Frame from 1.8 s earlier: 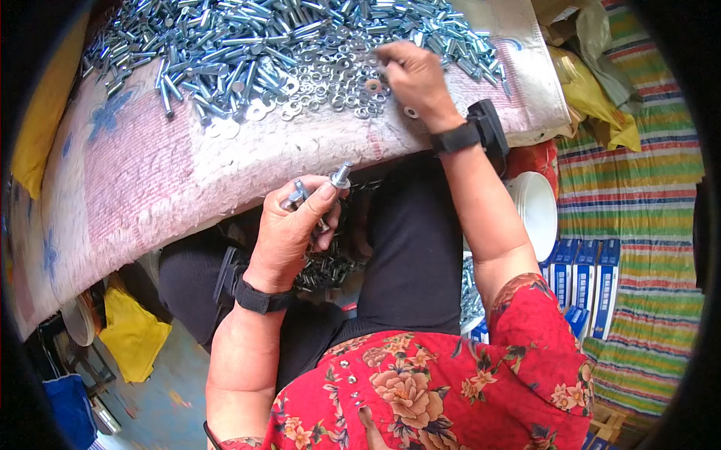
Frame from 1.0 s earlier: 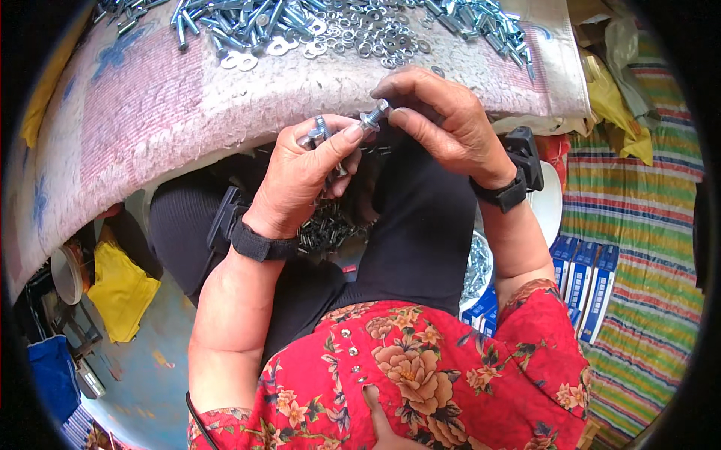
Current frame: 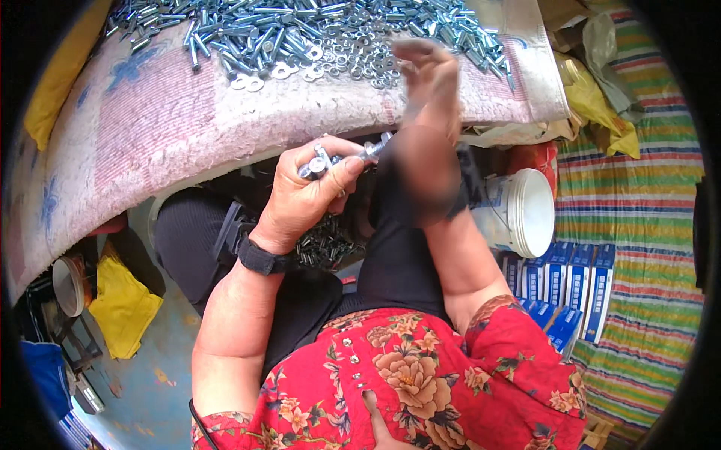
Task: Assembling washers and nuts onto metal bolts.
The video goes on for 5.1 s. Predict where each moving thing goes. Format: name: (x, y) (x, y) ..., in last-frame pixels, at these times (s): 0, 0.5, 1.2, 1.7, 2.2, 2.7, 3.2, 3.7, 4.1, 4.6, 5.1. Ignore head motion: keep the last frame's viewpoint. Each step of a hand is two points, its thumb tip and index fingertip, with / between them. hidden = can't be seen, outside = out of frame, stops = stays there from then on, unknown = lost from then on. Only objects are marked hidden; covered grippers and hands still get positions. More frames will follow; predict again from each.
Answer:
bunch of steel bolts: (317, 166) (298, 155) (305, 156) (312, 159) (319, 163) (334, 177) (322, 163) (319, 159) (327, 169) (325, 166) (316, 160)
steel bolt with sleeve and washers: (373, 151) (349, 136) (359, 142) (365, 153) (371, 163) hidden hidden hidden hidden hidden hidden
steel hex nut: (388, 139) (359, 126) (375, 134) (379, 147) (383, 160) hidden hidden hidden hidden hidden hidden
steel bolt: hidden hidden hidden hidden hidden hidden (368, 149) (365, 143) (369, 167) (374, 157) (363, 146)
steel sleeve: hidden hidden hidden hidden hidden hidden (430, 45) (435, 46) (383, 162) (366, 160) (357, 151)
left hand: (353, 162)/(359, 157) (337, 144)/(345, 148) (345, 152)/(350, 151) unknown
right hand: (427, 87)/(396, 58) (368, 137)/(364, 115) (399, 119)/(417, 69) (394, 138)/(422, 76) (387, 149)/(401, 98) (360, 170)/(354, 165) (435, 49)/(440, 46) (435, 50)/(432, 41) (384, 164)/(387, 155) (416, 48)/(421, 40) (410, 41)/(415, 44)

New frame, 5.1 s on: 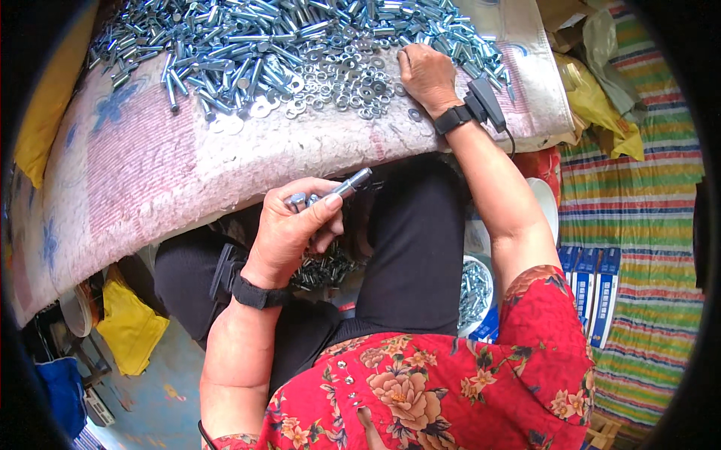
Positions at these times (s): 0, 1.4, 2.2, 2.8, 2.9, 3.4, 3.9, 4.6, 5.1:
bunch of steel bolts: (302, 202) (292, 199) (291, 197) (293, 207) (294, 210) (296, 209) (303, 213) (285, 211) (286, 214)
steel bolt: (350, 183) (334, 167) (337, 164) (347, 193) (351, 201) (351, 201) (357, 201) (336, 193) hidden
steel sleeve: (344, 189) (327, 173) (333, 171) (339, 198) (343, 204) (344, 204) (348, 204) (329, 195) hidden
flat steel washer: hidden (334, 168) (337, 166) (348, 193) (352, 201) (352, 201) (358, 201) (336, 190) hidden
steel hex nut: hidden hidden (346, 152) (363, 186) (367, 199) (370, 198) (375, 195) (342, 191) hidden
left hand: (339, 200)/(346, 197) (323, 180)/(334, 180) (326, 180)/(341, 181) (334, 203)/(346, 200) (336, 208)/(348, 208) (337, 209)/(348, 215) (348, 212)/(348, 211) (323, 199)/(334, 205) (280, 170)/(310, 151)
right hand: (398, 55)/(404, 57) (385, 43)/(381, 32) (358, 168)/(361, 153) (376, 192)/(358, 164) (377, 204)/(358, 195) (379, 205)/(365, 191) (375, 181)/(385, 195) (350, 201)/(340, 167) (332, 245)/(362, 172)

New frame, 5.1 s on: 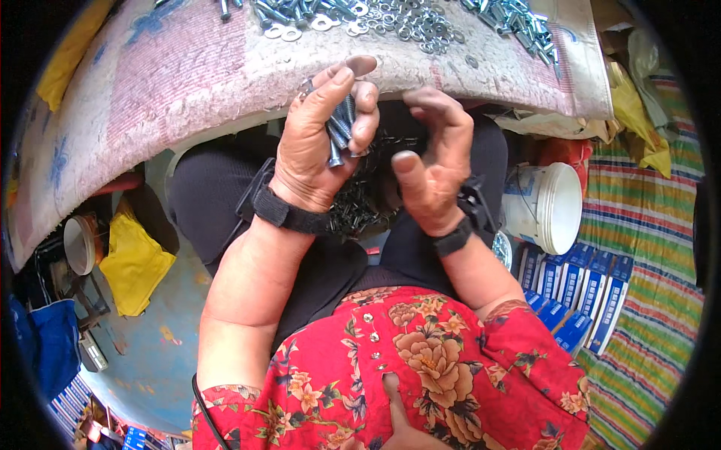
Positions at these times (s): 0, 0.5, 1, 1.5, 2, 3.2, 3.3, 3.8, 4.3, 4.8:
bunch of steel bolts: (338, 124) (345, 105) (333, 114) (346, 108) (351, 116) (356, 109) (356, 110) (349, 115) (357, 130) (346, 114)
steel bolt: hidden hidden (334, 79) (373, 98) (409, 116) (414, 110) (414, 110) (404, 109) (407, 129) (405, 105)
steel sleeve: hidden hidden hidden hidden hidden (443, 98) (442, 99) (434, 102) (417, 126) (399, 110)
left hand: (343, 74)/(374, 67) (389, 99)/(377, 58) (361, 84)/(371, 66) (393, 112)/(405, 107) (392, 124)/(398, 137) (402, 120)/(400, 129) (402, 121)/(401, 129) (398, 122)/(396, 116) (407, 145)/(404, 108) (393, 120)/(394, 120)
right hand: (389, 156)/(425, 95) (439, 90)/(429, 34) (339, 166)/(391, 71) (395, 105)/(389, 84) (426, 106)/(416, 101) (458, 105)/(458, 71) (454, 106)/(454, 72) (442, 116)/(447, 77) (421, 126)/(427, 135) (463, 67)/(471, 63)

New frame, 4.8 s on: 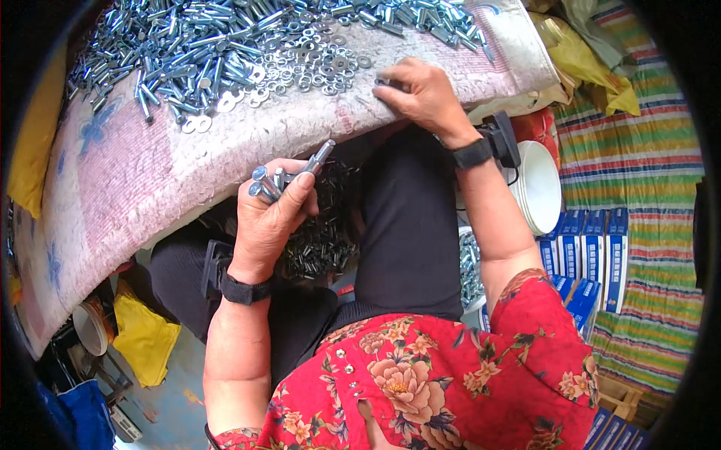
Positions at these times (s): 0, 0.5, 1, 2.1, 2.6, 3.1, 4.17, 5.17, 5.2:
bunch of steel bolts: (268, 184) (267, 179) (243, 179) (257, 188) (250, 181) (262, 176) (229, 179) (257, 177) (255, 176)
steel bolt: (320, 157) (314, 157) (280, 146) (308, 159) (297, 152) (314, 152) (279, 146) hidden hidden
steel sleeve: (315, 164) (311, 162) (279, 153) (304, 167) (293, 160) (310, 160) (277, 154) hidden hidden
flat steel washer: (381, 82) (320, 135) (281, 142) (307, 161) (299, 151) (314, 152) (279, 142) hidden hidden
small steel spring washer: hidden hidden (303, 82) (310, 151) (300, 146) (316, 148) (280, 137) hidden hidden
steel hex nut: hidden hidden hidden hidden hidden (323, 134) (283, 131) hidden hidden
left hand: (311, 177)/(315, 174) (305, 171)/(314, 171) (271, 160)/(283, 163) (297, 178)/(304, 171) (290, 168)/(300, 168) (302, 168)/(313, 170) (266, 165)/(280, 171) (293, 175)/(307, 155) (293, 169)/(308, 150)
right hand: (377, 90)/(387, 82) (326, 139)/(325, 127) (312, 81)/(305, 71) (319, 149)/(306, 129) (352, 28)/(351, 23) (332, 145)/(321, 124) (313, 210)/(284, 163) (392, 22)/(399, 17) (392, 19)/(400, 16)

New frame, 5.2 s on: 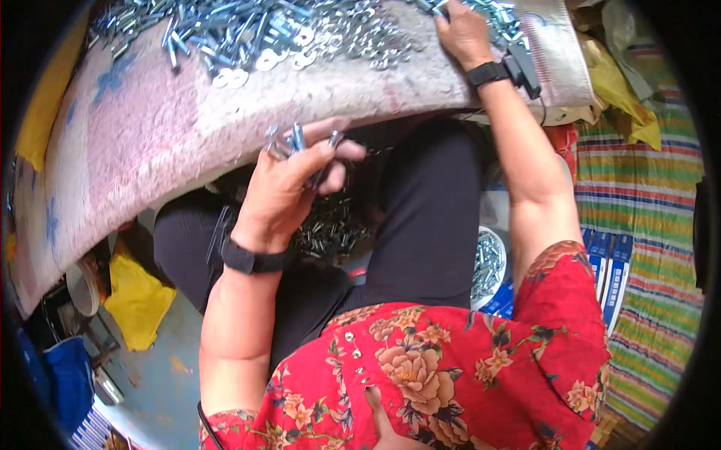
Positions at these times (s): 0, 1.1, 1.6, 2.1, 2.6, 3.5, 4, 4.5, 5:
bunch of steel bolts: (286, 144) (246, 145) (257, 144) (219, 146) (274, 142) (114, 135) (165, 138) (170, 134) (182, 120)
steel bolt: (332, 143) (305, 125) (309, 110) (306, 125) hidden hidden (185, 138) (194, 139) (226, 96)
steel sleeve: (440, 10) (349, 139) hidden hidden hidden hidden hidden hidden hidden
left hand: (330, 142)/(344, 125) (278, 121)/(276, 105) (280, 114)/(286, 101) (245, 114)/(264, 95) (322, 130)/(328, 129) (156, 128)/(140, 120) (195, 127)/(187, 161) (205, 129)/(195, 160) (219, 107)/(224, 98)
right hand: (438, 11)/(445, 10) (352, 154)/(369, 139) (336, 132)/(328, 125) (322, 147)/(320, 105) (369, 83)/(358, 76) (407, 173)/(408, 160) (376, 157)/(379, 151) (376, 161)/(378, 155) (434, 177)/(432, 170)

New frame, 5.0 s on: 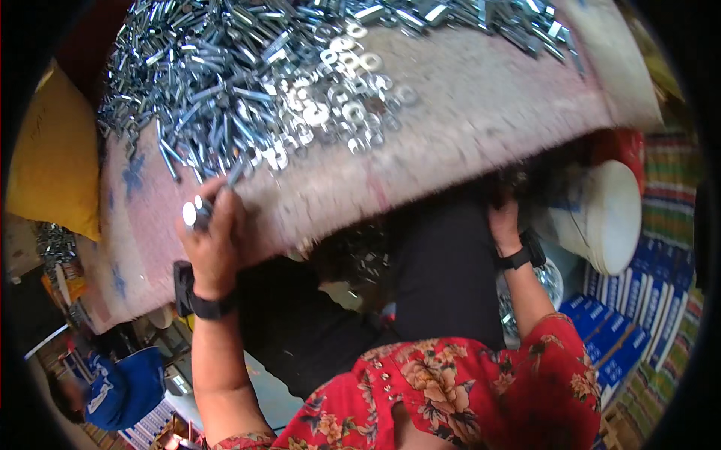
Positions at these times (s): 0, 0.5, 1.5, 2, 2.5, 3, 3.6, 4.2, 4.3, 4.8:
bunch of steel bolts: (197, 213) (314, 274) (321, 247) (318, 230) (317, 230) (312, 231) (317, 230) (313, 229) stops
steel bolt: (233, 177) (376, 256) (365, 230) (365, 211) (366, 211) (366, 210) (364, 212) (358, 208) (358, 207) (356, 214)
steel sleeve: hidden (441, 259) (354, 234) (357, 216) (358, 216) (357, 217) (358, 218) (352, 213) (352, 213) (348, 219)
flat steel washer: (403, 96) (403, 96) (403, 96) (403, 96) (442, 81) (379, 204) (352, 229) (361, 209) (361, 209) (354, 216)
steel hex nut: hidden hidden hidden hidden hidden hidden hidden (421, 44) (420, 42) (357, 220)
left hand: (227, 192)/(232, 178) (357, 276)/(366, 254) (355, 250)/(362, 233) (350, 230)/(364, 214) (349, 232)/(365, 213) (344, 229)/(369, 215) (353, 230)/(371, 208) (341, 221)/(364, 219) (341, 221)/(365, 221) (341, 231)/(362, 228)
right hand: (493, 199)/(491, 189) (454, 271)/(482, 230) (395, 111)/(402, 93) (471, 48)/(473, 44) (441, 87)/(452, 79) (391, 190)/(379, 182) (368, 219)/(361, 207) (418, 52)/(420, 35) (421, 51)/(423, 36) (375, 229)/(350, 212)

